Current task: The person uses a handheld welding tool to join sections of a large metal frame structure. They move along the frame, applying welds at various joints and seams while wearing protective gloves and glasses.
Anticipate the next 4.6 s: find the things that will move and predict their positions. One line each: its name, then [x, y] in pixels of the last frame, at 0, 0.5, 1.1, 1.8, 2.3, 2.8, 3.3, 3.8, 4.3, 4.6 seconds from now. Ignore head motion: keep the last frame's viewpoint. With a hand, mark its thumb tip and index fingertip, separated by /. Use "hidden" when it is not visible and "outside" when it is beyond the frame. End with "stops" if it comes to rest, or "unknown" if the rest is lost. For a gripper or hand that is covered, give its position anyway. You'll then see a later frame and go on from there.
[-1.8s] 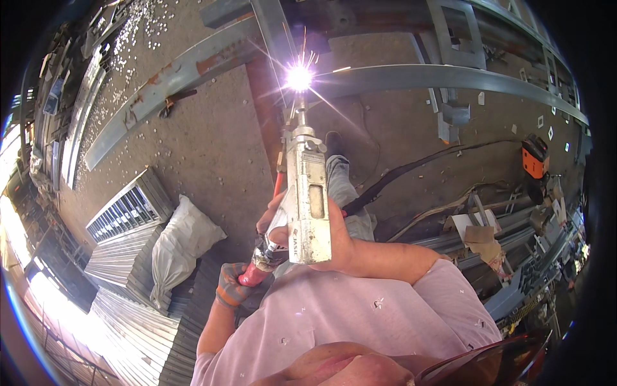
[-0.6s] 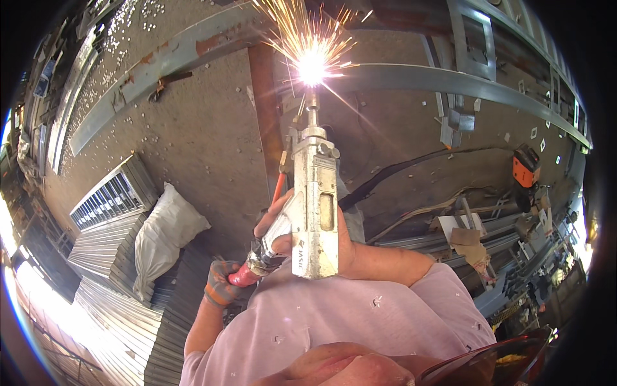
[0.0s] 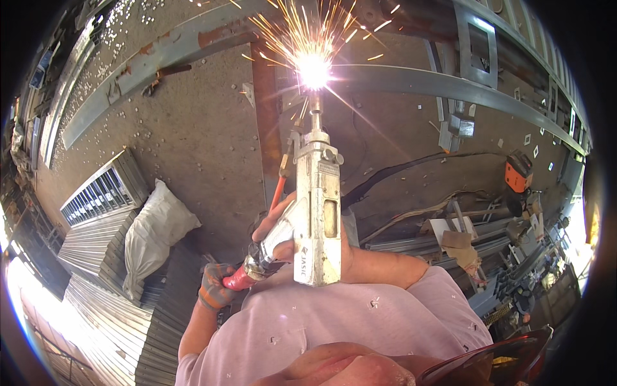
silver handheld laser welding gun with cable: [316, 209] [315, 215] [314, 218] [311, 225] [298, 238] [322, 217] [318, 225] [314, 226] [313, 219] [315, 215]
left hand: [249, 283]/[241, 280] [249, 285]/[242, 281] [248, 288]/[241, 284] [246, 288]/[242, 286] [253, 295]/[248, 293] [264, 285]/[254, 283] [263, 288]/[252, 286] [261, 287]/[254, 285] [259, 286]/[249, 281] [259, 283]/[250, 278]
right hand: [277, 245]/[272, 214] [273, 257]/[269, 219] [267, 261]/[266, 230] [267, 262]/[265, 239] [266, 285]/[261, 251] [284, 266]/[280, 222] [299, 260]/[280, 222] [303, 243]/[277, 221] [277, 266]/[273, 218] [272, 259]/[273, 213]

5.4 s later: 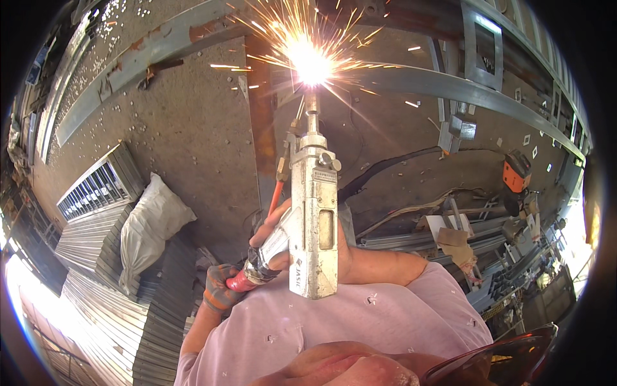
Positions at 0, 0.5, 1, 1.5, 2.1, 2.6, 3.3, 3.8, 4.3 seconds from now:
silver handheld laser welding gun with cable: [313, 218] [310, 222] [305, 220] [268, 205] hidden hidden outside outside outside
left hand: [254, 282]/[249, 279] [254, 286]/[248, 283] [253, 285]/[246, 287] [258, 286]/[259, 281] [348, 245]/[352, 209] [284, 186]/[255, 175] [295, 159]/[267, 161] stops
right hand: [280, 253]/[269, 216] [270, 272]/[264, 219] [263, 272]/[260, 233] [254, 274]/[245, 242] [555, 319]/[564, 295] unknown

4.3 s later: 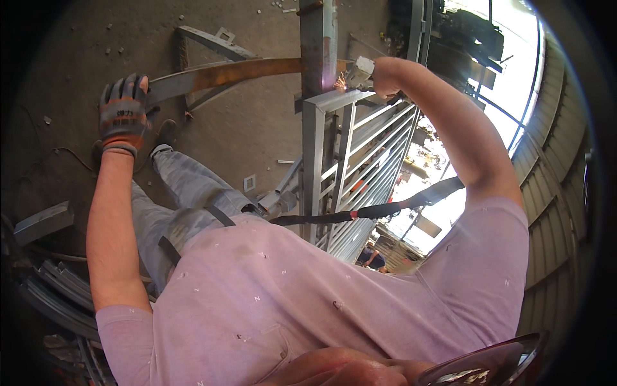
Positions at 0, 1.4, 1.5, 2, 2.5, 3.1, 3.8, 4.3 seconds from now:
silver handheld laser welding gun with cable: [359, 73] [361, 72] [362, 73] [363, 72] [363, 73] [392, 192] [304, 233] [280, 219]
left hand: [148, 108]/[144, 74] [153, 109]/[154, 71] [154, 107]/[155, 72] [156, 106]/[155, 73] [155, 105]/[155, 74] [144, 111]/[138, 83] [123, 119]/[115, 88] [118, 130]/[107, 94]
right hand: [393, 94]/[389, 92] [388, 90]/[388, 87] [389, 90]/[389, 87] [390, 90]/[390, 87] [391, 88]/[388, 88] [382, 214]/[379, 200] [296, 240]/[290, 230] [277, 223]/[269, 213]

